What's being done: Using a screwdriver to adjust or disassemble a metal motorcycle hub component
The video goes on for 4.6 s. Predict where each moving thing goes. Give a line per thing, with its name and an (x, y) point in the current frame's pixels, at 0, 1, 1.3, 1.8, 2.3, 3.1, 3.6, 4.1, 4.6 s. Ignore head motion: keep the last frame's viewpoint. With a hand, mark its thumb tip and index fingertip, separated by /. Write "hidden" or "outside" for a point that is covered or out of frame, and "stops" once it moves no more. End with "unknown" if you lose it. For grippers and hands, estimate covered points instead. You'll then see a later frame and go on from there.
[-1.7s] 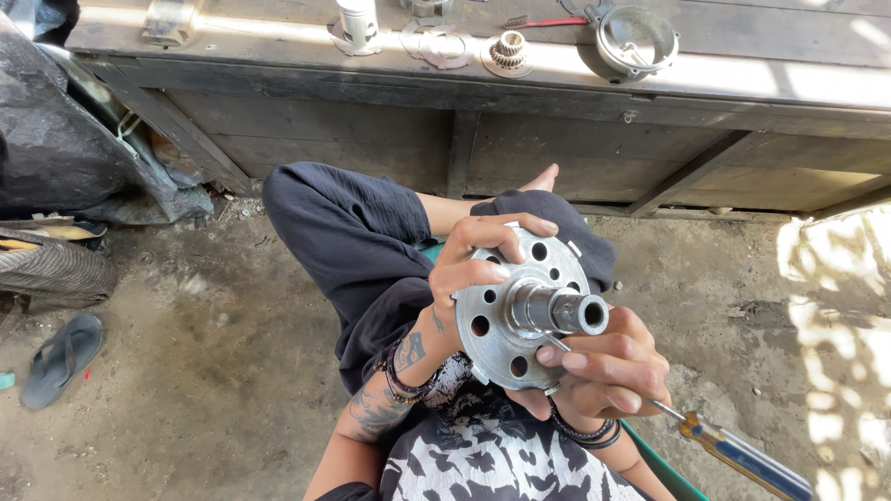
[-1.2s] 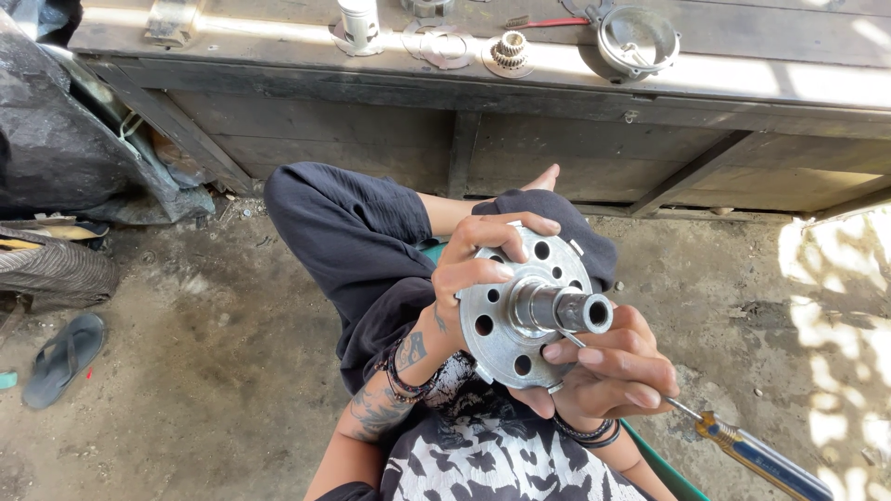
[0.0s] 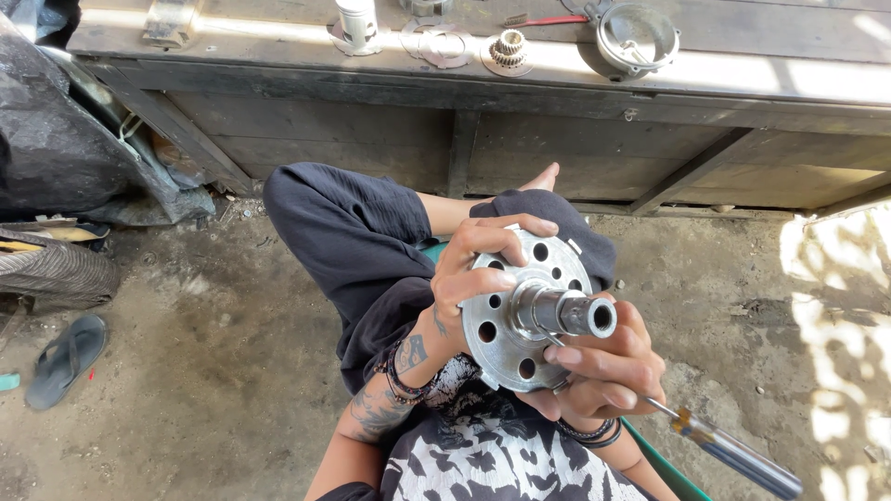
screwdriver with blue and amber handle: (678, 417) (705, 417) (702, 420) (690, 418) (681, 413) (684, 417) (683, 419) (685, 415) (688, 397)
left hand: (526, 302)/(509, 284) (521, 344)/(506, 285) (525, 350)/(506, 285) (518, 293)/(508, 287) (522, 300)/(507, 293) (520, 302)/(504, 289) (519, 300)/(505, 289) (521, 309)/(504, 289) (511, 320)/(506, 288)
right hand: (604, 392)/(561, 359) (651, 386)/(596, 360) (647, 397)/(590, 368) (599, 394)/(571, 366) (614, 381)/(553, 367) (561, 394)/(620, 386) (606, 400)/(586, 367) (574, 382)/(588, 358) (637, 378)/(575, 362)

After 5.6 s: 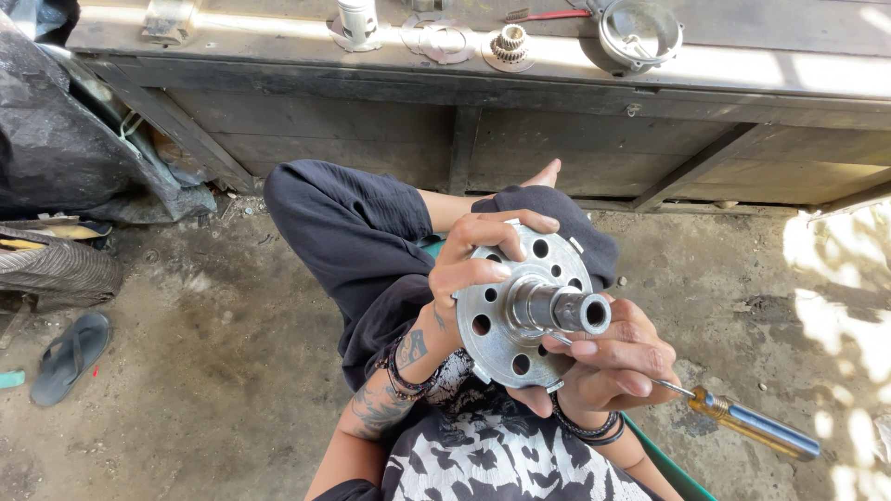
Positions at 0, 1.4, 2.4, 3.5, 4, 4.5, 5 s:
screwdriver with blue and amber handle: (692, 395) (692, 402) (683, 405) (694, 405) (709, 398) (718, 393) (718, 392)
left hand: (518, 308)/(507, 282) (518, 304)/(509, 281) (530, 326)/(511, 282) (528, 308)/(511, 282) (536, 366)/(514, 284) (539, 403)/(513, 285) (543, 400)/(507, 285)
right hand: (641, 360)/(582, 355) (643, 375)/(594, 356) (614, 368)/(590, 352) (614, 385)/(597, 355) (658, 375)/(594, 357) (663, 377)/(603, 349) (664, 380)/(602, 355)

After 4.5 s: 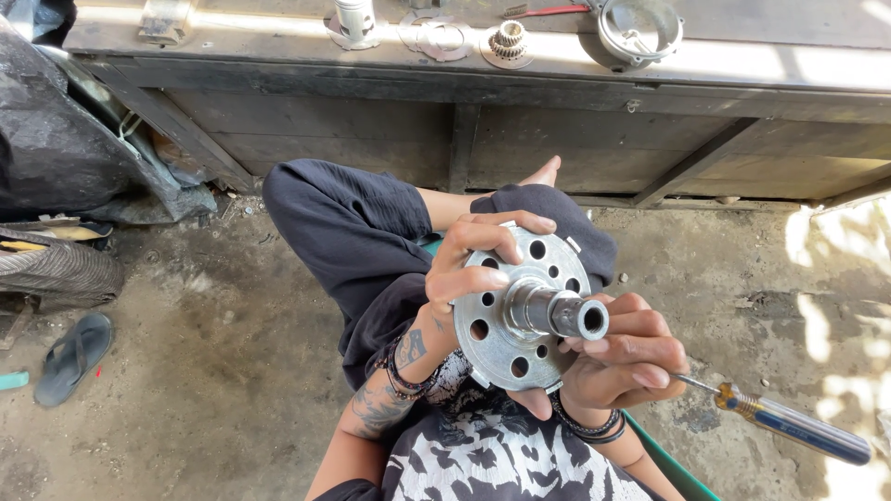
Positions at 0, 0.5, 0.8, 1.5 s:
screwdriver with blue and amber handle: (716, 392) (716, 392) (713, 393) (696, 408)
left hand: (536, 404)/(508, 286) (539, 401)/(502, 286) (530, 370)/(501, 285) (532, 328)/(508, 283)
right hand: (660, 377)/(600, 349) (661, 380)/(599, 355) (655, 385)/(590, 356) (630, 376)/(572, 357)

